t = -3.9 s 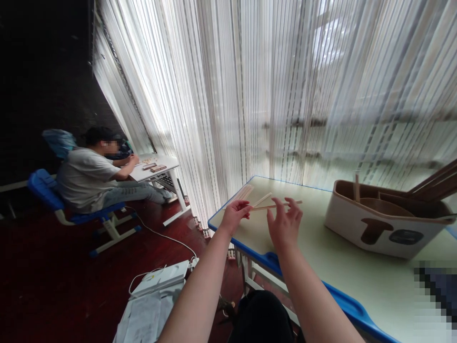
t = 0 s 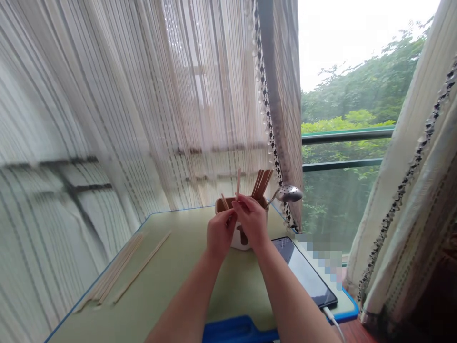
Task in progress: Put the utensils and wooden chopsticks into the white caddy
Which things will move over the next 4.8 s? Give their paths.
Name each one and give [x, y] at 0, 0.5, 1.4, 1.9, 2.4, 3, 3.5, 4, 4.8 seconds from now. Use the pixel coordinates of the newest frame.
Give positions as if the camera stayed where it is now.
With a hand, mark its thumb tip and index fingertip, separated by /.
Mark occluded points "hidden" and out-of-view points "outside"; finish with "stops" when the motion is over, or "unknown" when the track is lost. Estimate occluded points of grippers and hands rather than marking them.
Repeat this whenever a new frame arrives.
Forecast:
light wooden chopstick: [238, 193] [234, 195] [233, 196] [235, 195] [229, 199] [227, 201] [227, 205] stops
left hand: [236, 214]/[238, 209] [237, 216]/[239, 214] [237, 214]/[238, 210] [230, 213]/[230, 207] [226, 209]/[227, 204] [223, 210]/[226, 206] [196, 212]/[197, 204] [158, 249]/[165, 246] [160, 250]/[166, 250]
right hand: [236, 202]/[235, 196] [235, 203]/[234, 196] [238, 202]/[236, 198] [236, 198]/[234, 195] [230, 204]/[230, 201] [227, 208]/[228, 204] [223, 221]/[219, 209] [198, 253]/[193, 246] [198, 255]/[194, 252]

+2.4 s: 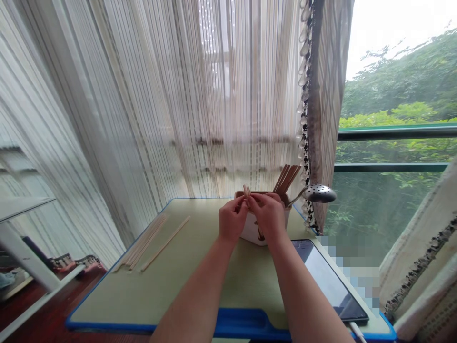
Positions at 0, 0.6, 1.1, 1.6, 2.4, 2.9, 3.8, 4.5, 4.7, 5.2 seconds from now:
light wooden chopstick: [166, 244] [166, 244] [166, 244] [165, 244] [171, 249] [172, 246] [186, 235] [194, 231] [208, 215] [238, 208]
left hand: [245, 202]/[246, 197] [242, 203]/[245, 199] [216, 202]/[217, 194] [179, 230]/[184, 229] [180, 232]/[185, 233] [185, 229]/[186, 228] [202, 231]/[206, 226] [165, 226]/[165, 223] [188, 225]/[190, 216] [223, 226]/[226, 221]
right hand: [250, 197]/[249, 195] [247, 201]/[248, 198] [243, 214]/[240, 201] [214, 240]/[210, 233] [214, 242]/[211, 238] [214, 241]/[212, 239] [214, 228]/[218, 216] [219, 221]/[220, 221] [238, 214]/[238, 210] [259, 203]/[263, 191]

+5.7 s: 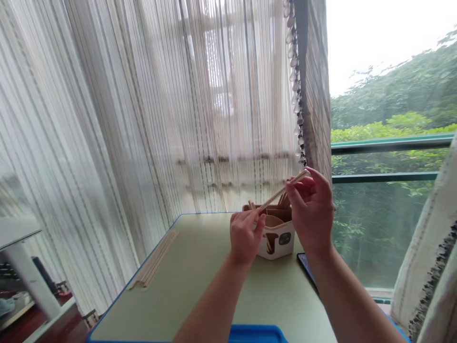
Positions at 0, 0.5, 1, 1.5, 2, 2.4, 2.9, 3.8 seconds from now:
light wooden chopstick: [279, 193] [272, 210] [263, 208] [254, 212] [256, 213] stops
left hand: [262, 218]/[260, 210] [252, 218]/[245, 207] [251, 217]/[255, 211] [250, 219]/[251, 214] [250, 221]/[251, 212] [252, 227]/[252, 220] [215, 238]/[218, 224] [190, 249]/[192, 243]
right hand: [289, 187]/[303, 171] [273, 200]/[278, 188] [263, 206]/[266, 197] [259, 216]/[256, 218] [263, 217]/[260, 214] [265, 217]/[261, 215] [249, 237]/[244, 228] [215, 225]/[212, 234]

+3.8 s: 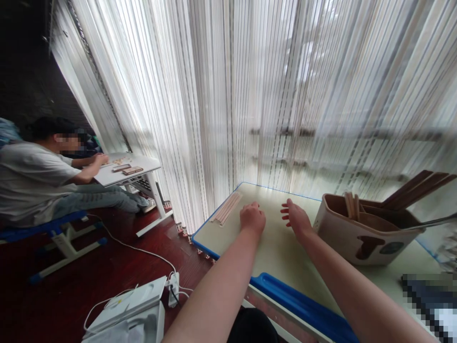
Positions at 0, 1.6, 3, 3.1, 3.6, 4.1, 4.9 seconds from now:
light wooden chopstick: hidden [245, 218] [259, 204] [258, 204] [281, 207] [289, 202] [345, 161]
left hand: [258, 212]/[259, 208] [250, 210]/[251, 210] [261, 200]/[260, 196] [258, 200]/[255, 195] [278, 211]/[280, 208] [286, 218]/[288, 218] [339, 180]/[337, 180]
right hand: [289, 200]/[281, 207] [278, 207]/[277, 203] [264, 226]/[262, 227] [264, 226]/[262, 218] [300, 192]/[287, 198] [296, 194]/[291, 190] [368, 145]/[367, 136]

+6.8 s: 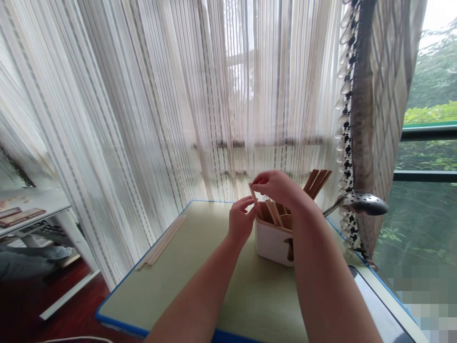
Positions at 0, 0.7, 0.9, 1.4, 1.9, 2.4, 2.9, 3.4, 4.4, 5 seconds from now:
light wooden chopstick: hidden hidden hidden hidden hidden hidden hidden hidden [181, 236] [207, 219]
left hand: [258, 204]/[258, 199] [260, 205]/[257, 199] [259, 206]/[256, 201] [255, 202]/[248, 191] [254, 202]/[249, 197] [225, 197]/[222, 192] [184, 232]/[187, 226] [182, 233]/[184, 231] [180, 233]/[185, 231] [201, 226]/[206, 219]
right hand: [254, 186]/[253, 188] [254, 183]/[254, 186] [258, 179]/[257, 178] [253, 189]/[252, 185] [258, 181]/[255, 180] [245, 174]/[243, 172] [203, 224]/[201, 217] [212, 228]/[211, 221] [213, 229]/[211, 225] [217, 210]/[215, 210]

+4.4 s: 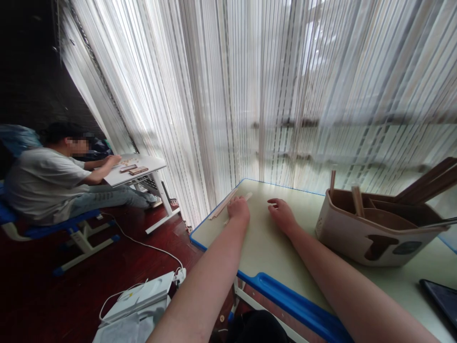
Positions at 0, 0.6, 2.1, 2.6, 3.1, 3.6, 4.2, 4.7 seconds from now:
light wooden chopstick: [240, 205] [268, 195] [385, 153] [356, 155] [369, 159] [356, 166] [341, 184] [340, 184]
left hand: [240, 201]/[243, 201] [261, 200]/[266, 195] [346, 188]/[352, 185] [342, 184]/[339, 188] [346, 190]/[345, 194] [344, 185]/[344, 180] [341, 184]/[339, 182] [341, 185]/[340, 185]
right hand: [271, 205]/[267, 202] [280, 188]/[276, 189] [407, 136]/[391, 142] [387, 134]/[376, 129] [399, 133]/[402, 115] [370, 151]/[372, 128] [342, 179]/[338, 171] [344, 175]/[340, 174]

